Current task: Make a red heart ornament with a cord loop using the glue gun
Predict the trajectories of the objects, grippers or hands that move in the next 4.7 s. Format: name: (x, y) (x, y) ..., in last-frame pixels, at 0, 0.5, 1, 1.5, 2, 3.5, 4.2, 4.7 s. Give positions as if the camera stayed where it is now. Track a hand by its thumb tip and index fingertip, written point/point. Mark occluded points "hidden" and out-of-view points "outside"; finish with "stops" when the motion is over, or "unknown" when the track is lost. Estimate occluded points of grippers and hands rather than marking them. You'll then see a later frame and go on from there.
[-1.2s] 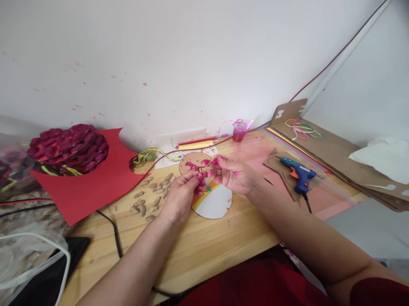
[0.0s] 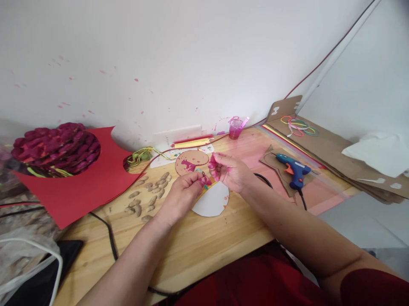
short yellow-green cord: (205, 169) (200, 171) (203, 172) (207, 172) (206, 168) (193, 177) (195, 179) (197, 178)
left hand: (207, 181)/(206, 188) (210, 177)/(209, 184) (209, 174)/(205, 187) (212, 181)/(208, 185) (205, 177)/(203, 180) (202, 170)/(201, 173) (206, 175)/(204, 177) (207, 176)/(205, 178)
right hand: (213, 154)/(215, 160) (219, 145)/(220, 152) (204, 160)/(209, 165) (207, 156)/(211, 161) (211, 152)/(213, 158) (199, 177)/(198, 170) (203, 172)/(204, 170) (204, 170)/(206, 169)

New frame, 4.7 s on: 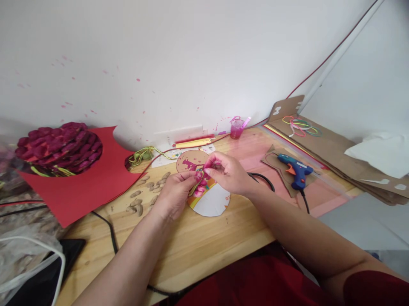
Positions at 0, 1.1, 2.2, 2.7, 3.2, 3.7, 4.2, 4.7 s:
short yellow-green cord: (199, 178) (198, 177) (199, 181) (200, 182) (200, 182) (200, 183) (200, 183) (198, 169)
left hand: (209, 176)/(207, 178) (206, 176)/(203, 179) (207, 173)/(206, 178) (207, 172)/(207, 174) (204, 177)/(206, 180) (207, 180)/(207, 178) (204, 182)/(206, 179) (200, 172)/(198, 170)
right hand: (205, 170)/(208, 169) (210, 168)/(201, 155) (205, 172)/(205, 173) (205, 175)/(203, 179) (206, 172)/(204, 174) stops

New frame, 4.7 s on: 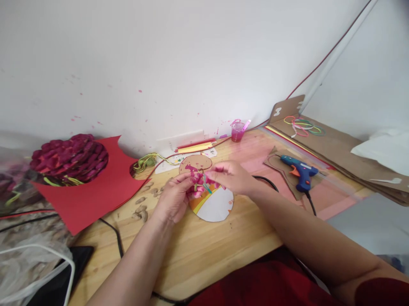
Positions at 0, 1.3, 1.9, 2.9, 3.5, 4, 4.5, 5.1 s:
short yellow-green cord: (200, 174) (192, 175) (195, 176) (197, 174) (196, 179) (210, 180) (200, 175) (208, 184)
left hand: (202, 177)/(199, 175) (183, 164)/(180, 166) (190, 171)/(191, 172) (191, 172)/(193, 174) (191, 177)/(192, 177) (206, 187)/(208, 185) (190, 176)/(192, 173) (203, 186)/(206, 190)
right hand: (205, 172)/(206, 179) (203, 183)/(205, 185) (205, 183)/(204, 185) (198, 186)/(202, 189) (204, 182)/(202, 185) (208, 171)/(210, 172) (199, 191)/(204, 190) (208, 174)/(209, 176)

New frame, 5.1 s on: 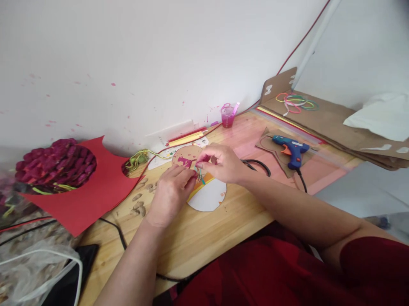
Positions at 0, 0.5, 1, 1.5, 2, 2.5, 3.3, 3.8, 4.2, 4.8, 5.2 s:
short yellow-green cord: (199, 173) (199, 173) (197, 172) (197, 172) (197, 172) (198, 171) (200, 174) (192, 167) (192, 171) (202, 174) (194, 167)
left hand: (195, 176)/(197, 180) (196, 177)/(198, 180) (191, 177)/(193, 179) (194, 178)/(194, 183) (193, 177)/(193, 183) (194, 178)/(194, 184) (196, 179)/(199, 180) (180, 169)/(181, 169) (184, 173)/(186, 179) (194, 175)/(195, 175) (184, 171)/(185, 171)
right hand: (197, 164)/(199, 166) (197, 163)/(200, 164) (195, 164)/(198, 164) (193, 165)/(200, 163) (195, 164)/(198, 164) (195, 164)/(199, 163) (195, 164)/(197, 164) (192, 179)/(194, 175) (192, 172)/(196, 173) (195, 168)/(198, 166) (194, 174)/(195, 173)

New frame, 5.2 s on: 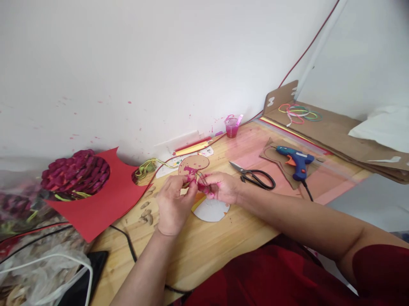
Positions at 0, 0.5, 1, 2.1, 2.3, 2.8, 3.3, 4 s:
short yellow-green cord: (200, 178) (200, 180) (199, 188) (204, 188) (206, 187) (205, 184) (202, 179) (199, 184)
left hand: (191, 181)/(192, 182) (193, 184)/(196, 189) (195, 193)/(200, 194) (198, 190)/(200, 190) (197, 187)/(199, 186) (198, 182)/(197, 182) (196, 181)/(196, 183) (200, 185)/(198, 186)
right hand: (200, 185)/(200, 184) (202, 183)/(205, 183) (202, 183)/(201, 184) (199, 184)/(200, 184) (204, 189)/(200, 184) (207, 188)/(201, 184) (200, 174)/(198, 174) (200, 180)/(196, 181)

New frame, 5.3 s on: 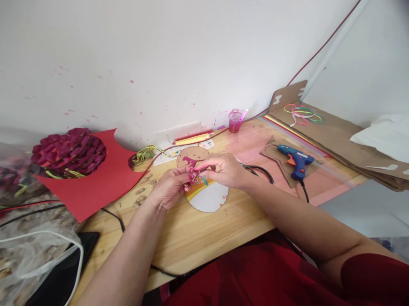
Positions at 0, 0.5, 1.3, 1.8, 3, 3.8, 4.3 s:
short yellow-green cord: (196, 174) (195, 175) (196, 172) (196, 171) (194, 162) (198, 166) (199, 167)
left hand: (200, 178)/(197, 176) (200, 177)/(196, 173) (202, 174)/(199, 171) (202, 174)/(199, 170) (189, 165)/(188, 168) (194, 168)/(195, 168) (196, 168)/(197, 173)
right hand: (199, 174)/(193, 170) (199, 174)/(194, 170) (200, 170)/(198, 168) (200, 170)/(198, 169) (205, 165)/(200, 160) (197, 165)/(201, 166) (199, 163)/(204, 165)

